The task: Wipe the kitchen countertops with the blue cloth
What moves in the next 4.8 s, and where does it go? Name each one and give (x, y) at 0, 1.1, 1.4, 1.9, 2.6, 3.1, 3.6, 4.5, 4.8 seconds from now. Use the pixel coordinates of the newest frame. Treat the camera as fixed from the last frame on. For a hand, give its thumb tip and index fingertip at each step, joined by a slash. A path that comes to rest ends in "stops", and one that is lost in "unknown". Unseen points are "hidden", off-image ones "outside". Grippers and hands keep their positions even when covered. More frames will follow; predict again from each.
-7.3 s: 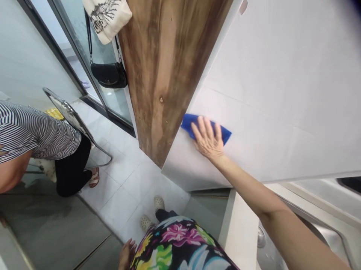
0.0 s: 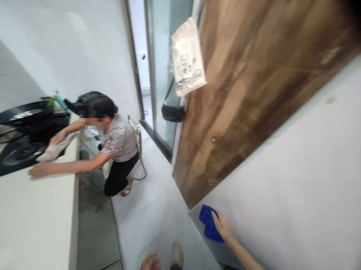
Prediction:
blue cloth: (211, 223) outside outside (27, 240) (11, 223) outside outside outside outside
right hand: (209, 215)/(196, 207) outside outside (21, 254)/(7, 251) outside outside outside outside outside

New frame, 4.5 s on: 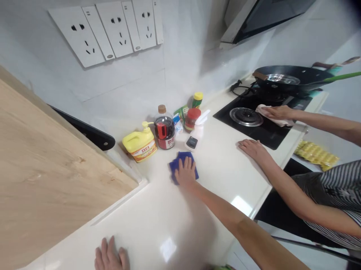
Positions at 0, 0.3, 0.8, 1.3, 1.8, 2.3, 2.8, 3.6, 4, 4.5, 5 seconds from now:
blue cloth: (183, 167) (162, 166) (167, 216) (173, 235) (177, 238) (183, 230) (187, 241) outside (175, 235) (179, 230) (185, 228)
left hand: (121, 249)/(111, 237) (120, 250)/(112, 238) (120, 253)/(112, 241) (131, 253)/(126, 239) (161, 252)/(158, 233) (174, 215)/(165, 200) (178, 227)/(173, 228) (164, 251)/(162, 242) (152, 212)/(152, 220) (150, 216)/(149, 219) (150, 226)/(150, 232)
right hand: (176, 170)/(181, 159) (157, 172)/(158, 161) (160, 228)/(158, 207) (185, 267)/(177, 241) (195, 233)/(187, 226) (202, 220)/(196, 214) (206, 232)/(199, 223) (211, 251)/(198, 236) (188, 241)/(188, 228) (211, 229)/(205, 228) (181, 269)/(175, 264)

